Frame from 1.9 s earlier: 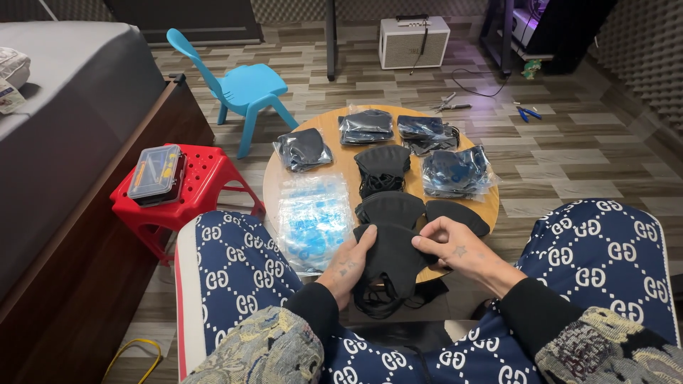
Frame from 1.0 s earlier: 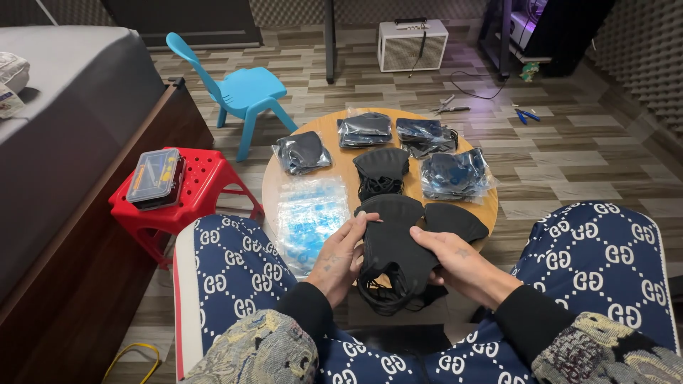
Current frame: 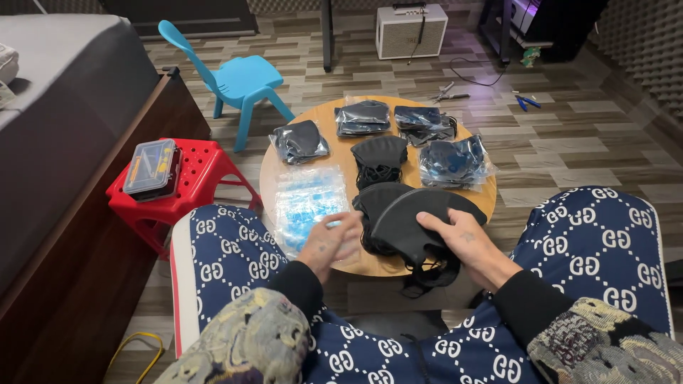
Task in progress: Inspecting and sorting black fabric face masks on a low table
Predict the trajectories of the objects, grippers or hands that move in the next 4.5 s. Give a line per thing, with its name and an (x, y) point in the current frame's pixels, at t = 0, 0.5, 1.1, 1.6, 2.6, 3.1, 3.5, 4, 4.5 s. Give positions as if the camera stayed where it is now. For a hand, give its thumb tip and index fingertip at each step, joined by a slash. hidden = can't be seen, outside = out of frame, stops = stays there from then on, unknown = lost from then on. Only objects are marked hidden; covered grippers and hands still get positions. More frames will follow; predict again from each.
bunch of black fabric masks: (423, 226) (427, 228) (427, 226) (424, 230) (441, 181) (436, 206) (422, 226) (415, 248) (406, 234)
clear plastic bag: (311, 207) (311, 207) (322, 211) (326, 209) (384, 201) (387, 244) (386, 250) (394, 246) (395, 233)
left hand: (358, 216)/(347, 218) (311, 231)/(284, 231) (296, 242)/(277, 237) (305, 217)/(290, 210) (360, 192)/(348, 185) (395, 220)/(388, 211) (406, 220)/(398, 213) (388, 169)/(364, 147) (393, 220)/(383, 217)
right hand: (418, 218)/(420, 221) (421, 218)/(424, 224) (422, 218)/(424, 225) (421, 219)/(422, 223) (447, 169)/(448, 163) (429, 201)/(429, 197) (422, 231)/(425, 221) (424, 243)/(433, 249) (411, 230)/(416, 237)

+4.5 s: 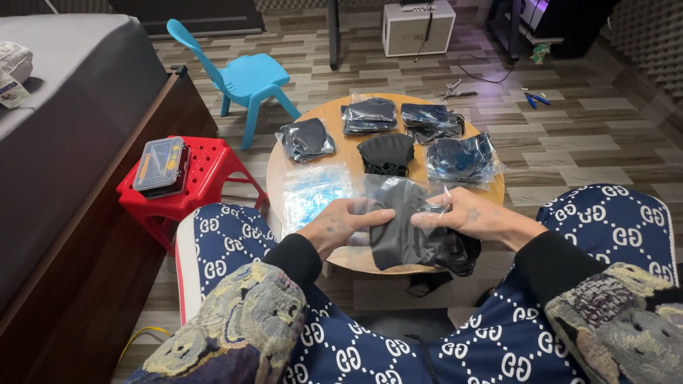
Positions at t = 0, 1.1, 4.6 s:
bunch of black fabric masks: (411, 229) (391, 187) hidden
clear plastic bag: (397, 224) (391, 175) hidden
left hand: (397, 214)/(388, 212) (381, 172)/(370, 178) (341, 198)/(340, 226)
right hand: (415, 225)/(421, 232) (396, 213)/(396, 222) unknown

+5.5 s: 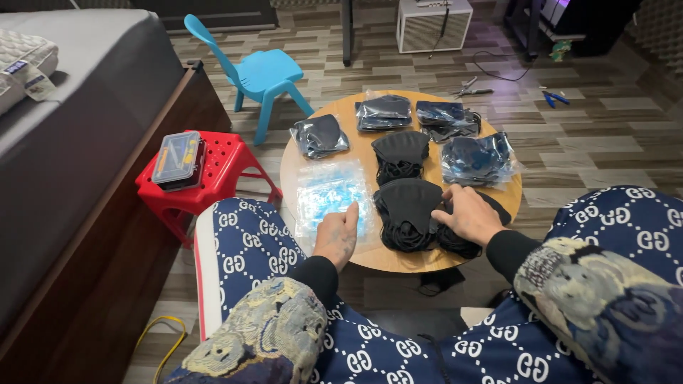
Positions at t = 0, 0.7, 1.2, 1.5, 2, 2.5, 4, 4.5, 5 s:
stack of black fabric masks: (470, 226) (470, 226) (470, 226) (470, 226) (470, 226) (464, 218) hidden (404, 206) (426, 202)
black fabric mask: (408, 203) (411, 204) (412, 207) (386, 223) (365, 229) (365, 229) (362, 228) (362, 228) (368, 229)
left hand: (353, 202)/(347, 236) (357, 207)/(352, 240) (391, 203)/(374, 215) (395, 209)/(380, 218) (365, 216)/(356, 223) (364, 217)/(355, 225) (356, 217)/(348, 224) (353, 218)/(346, 226) (369, 215)/(360, 226)
right hand: (438, 215)/(447, 199) (439, 198)/(446, 192) (442, 196)/(441, 193) (416, 221)/(414, 222) (468, 212)/(474, 209) (470, 218)/(496, 200) (437, 191)/(442, 188) (419, 196)/(430, 181) (437, 201)/(447, 187)

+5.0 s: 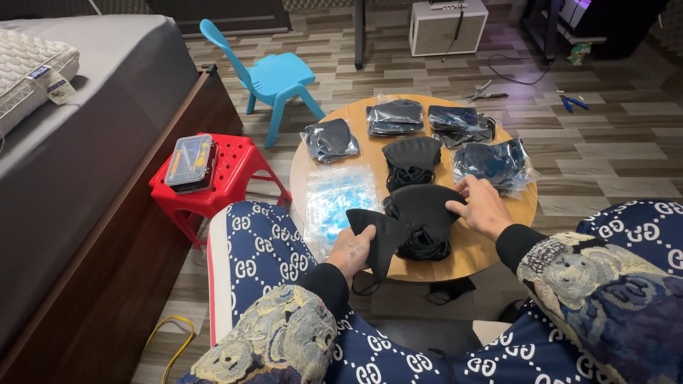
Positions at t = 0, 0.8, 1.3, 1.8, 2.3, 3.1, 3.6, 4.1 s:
black fabric mask: (378, 235) (379, 226) (386, 238) (402, 247) (416, 240) (404, 244) (384, 236) (384, 238)
black fabric mask: (425, 208) (451, 227) (412, 242) (409, 244) hidden hidden hidden hidden
left hand: (379, 221)/(370, 231) (378, 202)/(369, 219) (401, 207)/(403, 230) (394, 208)/(387, 228) (383, 201)/(393, 202) (404, 212)/(402, 228) (376, 212)/(372, 228) (377, 213)/(371, 228)
right hand: (448, 207)/(458, 193) (466, 204)/(460, 202) (431, 227)/(436, 227) (429, 226)/(428, 224) (433, 222)/(426, 229) (418, 219)/(418, 227) (440, 211)/(453, 195) (451, 213)/(467, 202)

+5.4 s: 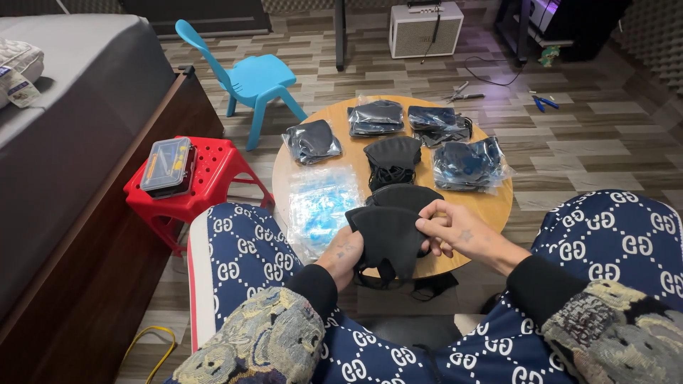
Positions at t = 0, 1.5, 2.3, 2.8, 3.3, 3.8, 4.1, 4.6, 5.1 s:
black fabric mask: (376, 241) (400, 238) (371, 238) (371, 238) (367, 232) (380, 240) (384, 241) (389, 242) (397, 235)
black fabric mask: hidden hidden (404, 204) (407, 203) (430, 198) (393, 235) (392, 236) hidden hidden
left hand: (380, 214)/(380, 231) (370, 198)/(382, 199) (362, 216)/(358, 228) (363, 220)/(358, 231) (358, 215)/(354, 227) (378, 218)/(381, 231) (385, 209)/(383, 226) (373, 201)/(366, 223) (364, 197)/(375, 197)
right hand: (422, 222)/(421, 221) (416, 215)/(414, 235) (421, 213)/(435, 192) (434, 202)/(445, 194) (464, 185)/(459, 182) (423, 221)/(421, 222) (421, 225)/(420, 219) (417, 219)/(419, 241) (420, 214)/(417, 233)

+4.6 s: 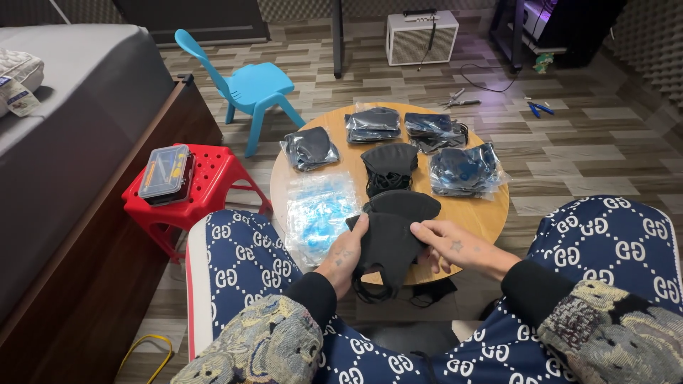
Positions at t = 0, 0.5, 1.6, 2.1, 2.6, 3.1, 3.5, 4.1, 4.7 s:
black fabric mask: (386, 247) (394, 241) (370, 242) (372, 244) (371, 244) (363, 238) (379, 247) (384, 247) (396, 242)
black fabric mask: hidden hidden (398, 208) (401, 209) (403, 207) (423, 206) (390, 242) (390, 241) hidden
left hand: (371, 206)/(364, 229) (362, 202)/(372, 202) (365, 220)/(361, 236) (362, 223)/(357, 237) (363, 222)/(357, 234) (356, 215)/(355, 230) (376, 223)/(372, 233) (356, 191)/(373, 219) (366, 202)/(380, 206)
right hand: (415, 225)/(416, 246) (417, 219)/(415, 238) (415, 214)/(425, 203) (422, 217)/(436, 202) (429, 208)/(431, 201) (455, 197)/(448, 190) (419, 228)/(417, 228) (418, 232)/(417, 235) (419, 218)/(415, 236)

